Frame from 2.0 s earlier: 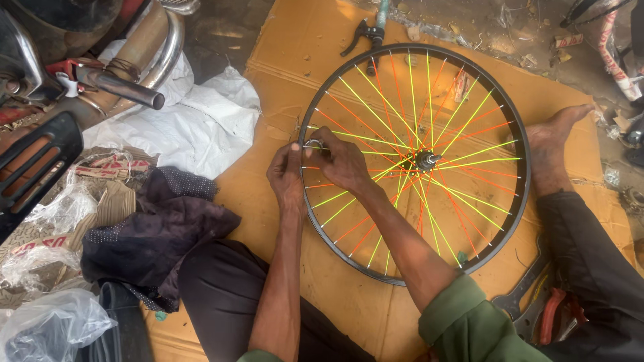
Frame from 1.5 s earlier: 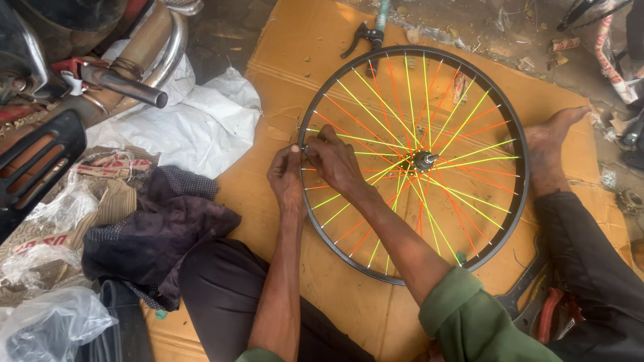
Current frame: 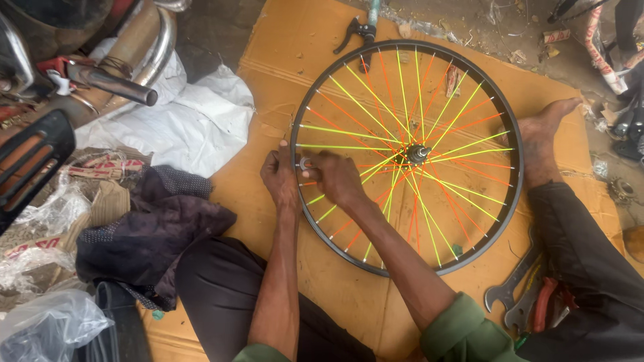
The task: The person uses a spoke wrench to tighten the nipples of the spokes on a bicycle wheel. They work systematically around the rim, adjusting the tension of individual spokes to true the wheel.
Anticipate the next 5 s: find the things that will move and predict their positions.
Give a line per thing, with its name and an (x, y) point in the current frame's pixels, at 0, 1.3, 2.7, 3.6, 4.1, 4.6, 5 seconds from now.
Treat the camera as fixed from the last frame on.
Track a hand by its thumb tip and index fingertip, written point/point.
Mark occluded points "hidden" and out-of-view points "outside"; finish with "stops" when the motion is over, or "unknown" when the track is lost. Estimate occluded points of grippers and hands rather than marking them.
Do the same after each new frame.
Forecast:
round metal spoke wrench: (304, 164) (307, 164) (297, 167) (301, 159) (303, 155) (313, 149) (307, 149)
left hand: (282, 143)/(291, 165) (286, 143)/(289, 167) (280, 147)/(285, 169) (285, 142)/(289, 164) (283, 140)/(295, 152) (289, 142)/(298, 145) (289, 144)/(295, 143)
right hand: (306, 173)/(303, 157) (305, 174)/(310, 164) (303, 182)/(298, 160) (298, 158)/(312, 164) (311, 165)/(306, 154) (318, 155)/(320, 146) (306, 155)/(310, 150)

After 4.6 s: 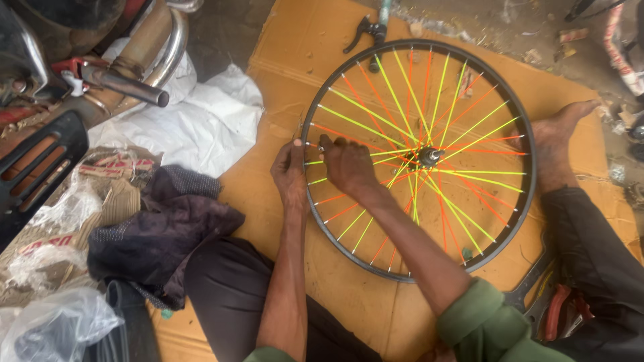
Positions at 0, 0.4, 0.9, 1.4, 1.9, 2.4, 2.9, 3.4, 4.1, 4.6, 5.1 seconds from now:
round metal spoke wrench: (321, 149) (315, 149) (313, 150) (313, 149) (313, 149) (311, 151) (312, 150) (311, 151) (327, 154) (313, 167) (313, 169)
right hand: (327, 156)/(329, 146) (314, 155)/(319, 150) (314, 157)/(315, 148) (309, 161)/(318, 150) (308, 161)/(317, 148) (307, 156)/(318, 148) (307, 161)/(320, 150) (308, 154)/(321, 152) (329, 165)/(327, 145) (324, 168)/(325, 157) (312, 178)/(318, 165)

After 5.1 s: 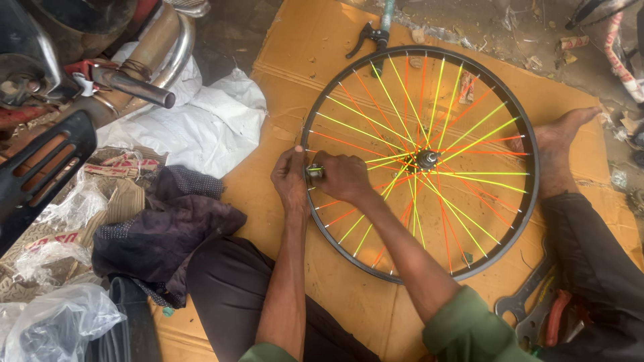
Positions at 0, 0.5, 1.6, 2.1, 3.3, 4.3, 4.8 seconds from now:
round metal spoke wrench: (315, 172) (314, 167) (313, 170) (312, 168) (316, 167) (312, 168) (311, 186)
right hand: (314, 180)/(320, 168) (314, 180)/(320, 166) (320, 172)/(323, 163) (318, 166)/(319, 154) (316, 178)/(318, 165) (318, 177)/(316, 169) (315, 192)/(306, 179)

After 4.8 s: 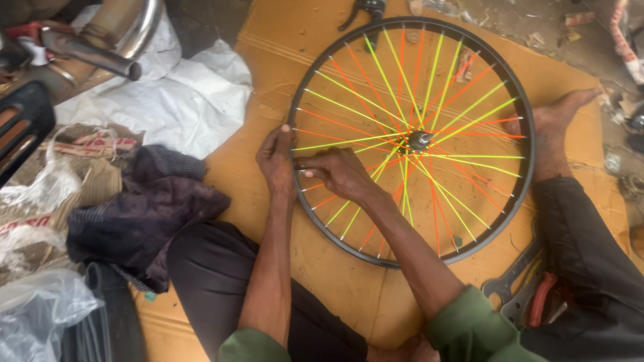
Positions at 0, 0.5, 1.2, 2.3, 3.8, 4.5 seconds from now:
round metal spoke wrench: (301, 168) (303, 134) stops
right hand: (305, 174)/(295, 161) (300, 150)/(305, 131) (300, 149)/(306, 131) (304, 138)/(308, 130) (303, 141)/(310, 134) (295, 147)/(305, 137)

